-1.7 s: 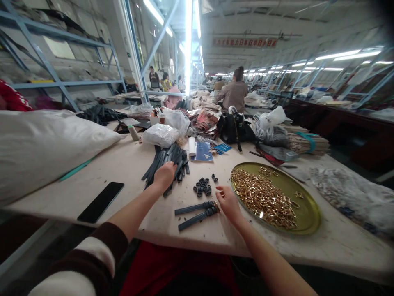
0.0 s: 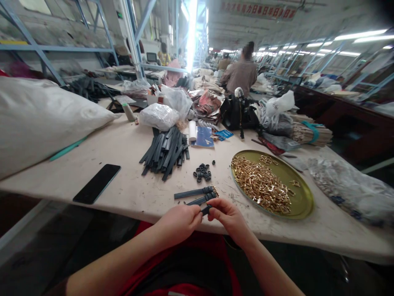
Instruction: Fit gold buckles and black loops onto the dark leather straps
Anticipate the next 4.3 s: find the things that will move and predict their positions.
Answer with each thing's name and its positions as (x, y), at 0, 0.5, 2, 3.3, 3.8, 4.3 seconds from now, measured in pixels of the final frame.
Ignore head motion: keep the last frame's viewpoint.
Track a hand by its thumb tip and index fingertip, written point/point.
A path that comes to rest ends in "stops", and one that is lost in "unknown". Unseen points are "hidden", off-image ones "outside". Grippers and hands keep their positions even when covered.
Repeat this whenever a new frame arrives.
dark leather strap: (198, 215) (202, 210) (198, 193) (204, 186) (210, 189) (204, 215)
gold buckle: hidden hidden (209, 199) (210, 191) (215, 195) (210, 212)
left hand: (201, 213)/(198, 223) (205, 212)/(209, 208) (206, 196)/(202, 201) unknown
right hand: (209, 209)/(207, 205) (210, 205)/(209, 202) (208, 199)/(205, 199) (208, 204)/(200, 190) (218, 200)/(213, 195) (216, 209)/(214, 209)

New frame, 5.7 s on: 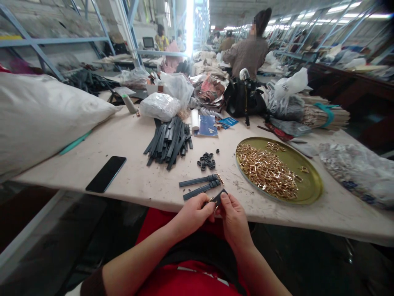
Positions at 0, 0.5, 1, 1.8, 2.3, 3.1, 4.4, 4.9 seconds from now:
dark leather strap: (212, 202) (212, 204) (207, 181) (205, 171) (203, 183) (206, 181) (208, 200) (213, 202)
small black loop: hidden hidden (205, 181) hidden hidden (209, 179) (211, 199) hidden
gold buckle: (216, 205) (214, 202) (210, 180) (207, 168) (208, 180) (214, 177) (228, 196) (227, 201)
small black loop: (217, 151) (217, 151) (217, 151) (217, 168) (214, 178) (215, 180) (216, 199) (218, 202)
left hand: (215, 204)/(214, 212) (216, 205)/(212, 214) (208, 184)/(207, 180) (208, 169)/(206, 176) (207, 183)/(205, 188) (212, 182)/(212, 188) (212, 204)/(214, 201) (216, 200)/(216, 199)
right hand: (222, 194)/(219, 203) (218, 202)/(218, 207) (216, 171)/(211, 185) (219, 166)/(218, 164) (217, 177)/(218, 182) (217, 176)/(217, 177) (220, 193)/(225, 195) (216, 198)/(216, 201)

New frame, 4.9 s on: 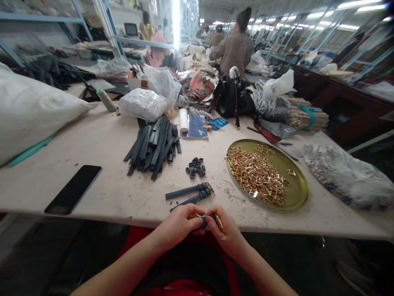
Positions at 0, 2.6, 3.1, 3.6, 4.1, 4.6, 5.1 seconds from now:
dark leather strap with gold buckle: (187, 192) (187, 192) (187, 192) (187, 192) (176, 200) (97, 126) (91, 143)
dark leather strap with gold buckle: (191, 201) (191, 201) (191, 201) (191, 201) (133, 154) (99, 126) (93, 144)
dark leather strap: (203, 222) hidden hidden (202, 237) (200, 193) (100, 123) (94, 140)
gold buckle: (218, 220) hidden hidden (211, 244) (150, 166) (115, 122) (107, 131)

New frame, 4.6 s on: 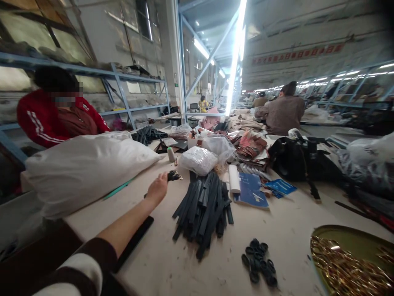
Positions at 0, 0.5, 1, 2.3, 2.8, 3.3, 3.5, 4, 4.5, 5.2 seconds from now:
dark leather strap with gold buckle: (166, 178) (156, 189) stops
dark leather strap with gold buckle: (167, 178) (157, 190) stops
dark leather strap: (169, 176) (159, 186) stops
gold buckle: (179, 176) (170, 180) stops
dark leather strap: hidden hidden (188, 202) outside outside outside outside outside outside outside
left hand: (167, 182)/(168, 174) (193, 197)/(190, 198) (187, 202)/(187, 202) outside outside outside outside outside outside outside

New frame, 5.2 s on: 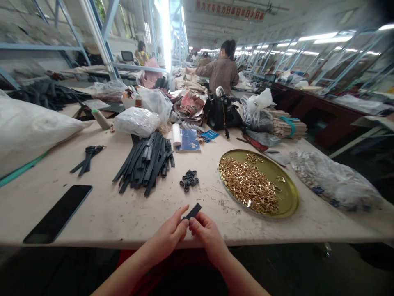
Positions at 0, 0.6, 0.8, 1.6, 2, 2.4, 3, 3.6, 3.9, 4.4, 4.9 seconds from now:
dark leather strap: (188, 218) (184, 218) (182, 217) (180, 221) (180, 213) (179, 219) (178, 240) (180, 224) (183, 221) (188, 215) (187, 227)
gold buckle: hidden hidden (234, 175) (196, 204) (194, 202) (193, 207) (193, 211) (195, 211) (195, 216) stops
left hand: (188, 219)/(190, 209) (186, 217)/(186, 225) (184, 219)/(185, 226) (195, 204)/(193, 210) (190, 203)/(189, 209) (192, 203)/(189, 210) (193, 209)/(190, 217) (193, 210)/(189, 219) (194, 215)/(191, 221) (191, 214)/(190, 226) (191, 227)/(190, 239)
right hand: (193, 215)/(189, 217) (233, 181)/(233, 183) (233, 179)/(234, 180) (193, 209)/(193, 207) (191, 207)/(191, 207) (190, 213)/(192, 221) (193, 217)/(194, 224) (195, 219)/(199, 228) (196, 225)/(198, 219) (198, 218)/(200, 213) (199, 216)/(201, 217)

